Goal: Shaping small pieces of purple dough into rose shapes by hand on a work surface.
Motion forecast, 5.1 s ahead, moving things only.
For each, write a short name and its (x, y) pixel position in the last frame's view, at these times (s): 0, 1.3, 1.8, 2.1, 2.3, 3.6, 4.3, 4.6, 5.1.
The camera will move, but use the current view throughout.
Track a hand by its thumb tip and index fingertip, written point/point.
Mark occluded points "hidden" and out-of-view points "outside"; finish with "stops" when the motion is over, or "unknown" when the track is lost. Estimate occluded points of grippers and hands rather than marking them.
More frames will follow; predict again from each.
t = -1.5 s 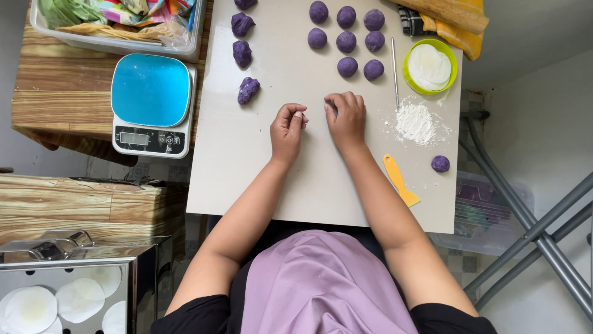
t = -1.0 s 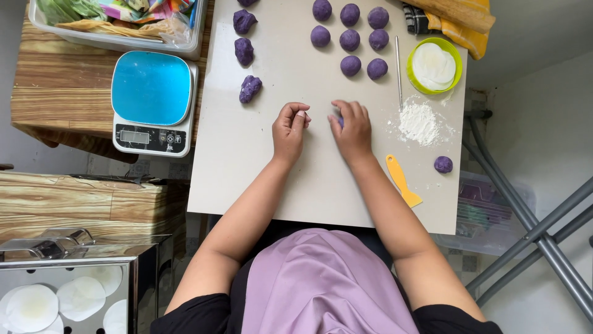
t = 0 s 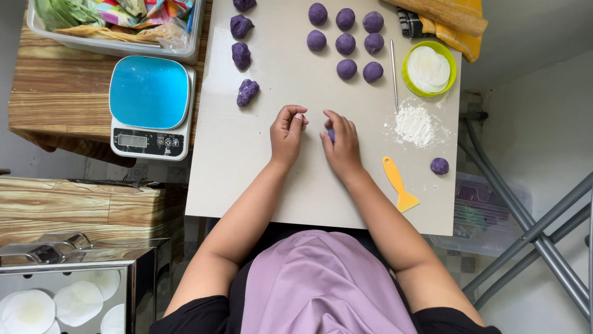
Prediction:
smooth purple dough ball: (332, 135) (323, 130) (338, 117) (330, 127) (336, 128) (325, 69) (319, 69) stops
purple dough piece: (247, 92) (247, 92) (247, 92) (247, 92) (247, 92) (247, 92) (280, 94) (322, 122) (315, 117)
left hand: (297, 115)/(306, 112) (297, 115)/(306, 113) (299, 115)/(306, 112) (296, 115)/(305, 113) (299, 115)/(307, 112) (337, 83)/(323, 49) (277, 100)/(277, 91) (325, 119)/(326, 112) (300, 116)/(311, 102)
right hand: (322, 133)/(325, 113) (316, 130)/(314, 122) (321, 112)/(334, 105) (314, 136)/(329, 103) (328, 145)/(357, 108) (356, 124)/(369, 103) (344, 124)/(345, 113) (317, 139)/(329, 98) (302, 124)/(311, 96)

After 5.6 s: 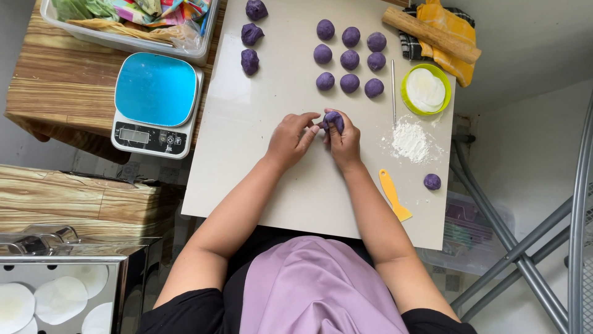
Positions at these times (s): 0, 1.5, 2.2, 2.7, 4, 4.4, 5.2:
purple dough piece: (333, 122) (304, 121) (309, 127) (326, 129) (317, 131) (314, 131) (319, 144)
left hand: (317, 127)/(318, 116) (304, 114)/(312, 107) (302, 126)/(319, 111) (321, 133)/(329, 119) (315, 132)/(324, 117) (320, 136)/(324, 123) (331, 155)/(333, 143)
right hand: (330, 120)/(326, 111) (381, 149)/(408, 139) (304, 139)/(306, 121) (326, 133)/(334, 132) (323, 141)/(320, 122) (317, 137)/(320, 129) (322, 145)/(331, 125)

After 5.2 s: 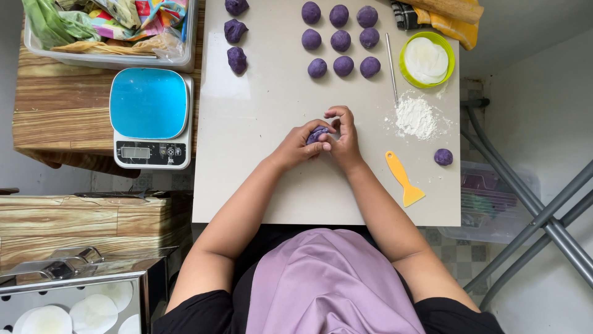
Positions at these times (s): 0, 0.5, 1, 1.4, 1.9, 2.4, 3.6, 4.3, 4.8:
purple dough piece: (318, 136) (295, 118) (283, 116) (286, 113) (291, 116) (289, 117) (278, 111) stops
left hand: (332, 146)/(332, 133) (287, 106)/(300, 108) (273, 102)/(287, 104) (289, 100)/(292, 106) (284, 102)/(301, 106) (277, 97)/(297, 110) (275, 104)/(276, 86) (270, 95)/(285, 103) (272, 96)/(282, 98)
right hand: (320, 138)/(328, 114) (346, 125)/(326, 112) (340, 122)/(327, 111) (346, 122)/(327, 110) (341, 121)/(326, 111) (339, 120)/(325, 110) (327, 118)/(322, 111) (298, 136)/(302, 119) (301, 137)/(307, 111)

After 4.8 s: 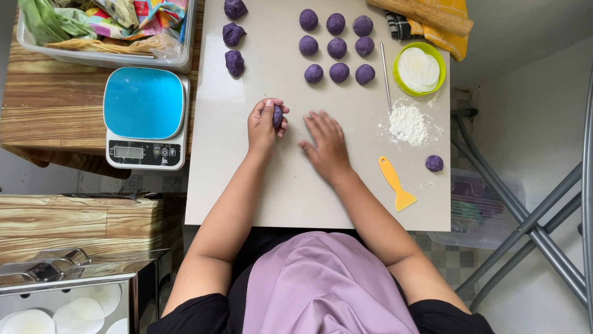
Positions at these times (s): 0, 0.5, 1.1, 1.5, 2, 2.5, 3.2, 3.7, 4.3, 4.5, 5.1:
purple dough piece: (276, 116) (270, 113) (303, 121) (327, 130) hidden hidden hidden hidden (332, 139) hidden hidden
left hand: (270, 102)/(280, 104) (276, 100)/(277, 99) (279, 109)/(308, 109) (285, 112)/(315, 105) (262, 98)/(286, 91) (262, 99)/(283, 92) (266, 99)/(284, 93) (268, 98)/(284, 92) (270, 97)/(287, 91) stops
right hand: (298, 142)/(304, 117) (306, 198)/(299, 174) (291, 148)/(294, 114) (318, 122)/(321, 119) (315, 136)/(317, 126) (303, 116)/(311, 114) (306, 136)/(324, 134) (308, 106)/(318, 112) (317, 134)/(328, 132) (317, 114)/(329, 109) (331, 130)/(336, 131)

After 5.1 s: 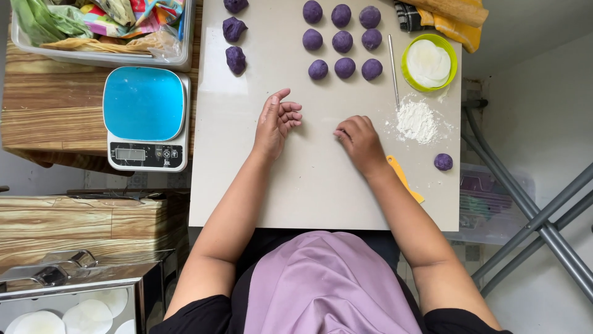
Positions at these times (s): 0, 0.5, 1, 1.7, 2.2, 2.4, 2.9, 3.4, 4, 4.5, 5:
purple dough piece: hidden hidden hidden hidden (351, 151) (351, 147) (351, 138) (350, 129) (340, 148) (339, 121) (355, 138)
right hand: (334, 130)/(340, 132) (310, 114)/(325, 116) (333, 137)/(340, 138) (333, 112)/(336, 115) (340, 144)/(345, 144) (334, 125)/(342, 122) (333, 134)/(341, 138) (336, 124)/(347, 128) (328, 146)/(334, 135) (322, 115)/(331, 111) (342, 133)/(346, 123)

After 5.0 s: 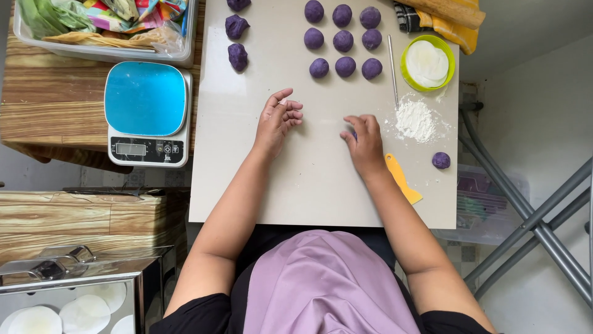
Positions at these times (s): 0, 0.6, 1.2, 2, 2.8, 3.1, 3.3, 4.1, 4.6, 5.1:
purple dough piece: (355, 135) (344, 136) (333, 136) (276, 116) (288, 123) (293, 126) (291, 118) (301, 123) (302, 126) (311, 124)
left hand: (284, 102)/(290, 92) (282, 104)/(288, 92) (338, 143)/(339, 114) (266, 100)/(274, 103) (283, 103)/(291, 117) (284, 104)/(296, 118) (278, 102)/(294, 109) (290, 106)/(311, 113) (292, 115)/(302, 97) (310, 119)/(319, 108)
right hand: (343, 130)/(347, 120) (333, 121)/(343, 122) (347, 111)/(330, 105) (332, 122)/(323, 112) (329, 121)/(321, 113) (329, 122)/(321, 114) (330, 122)/(322, 114) (302, 141)/(313, 118) (301, 139)/(309, 120) (313, 132)/(319, 119)

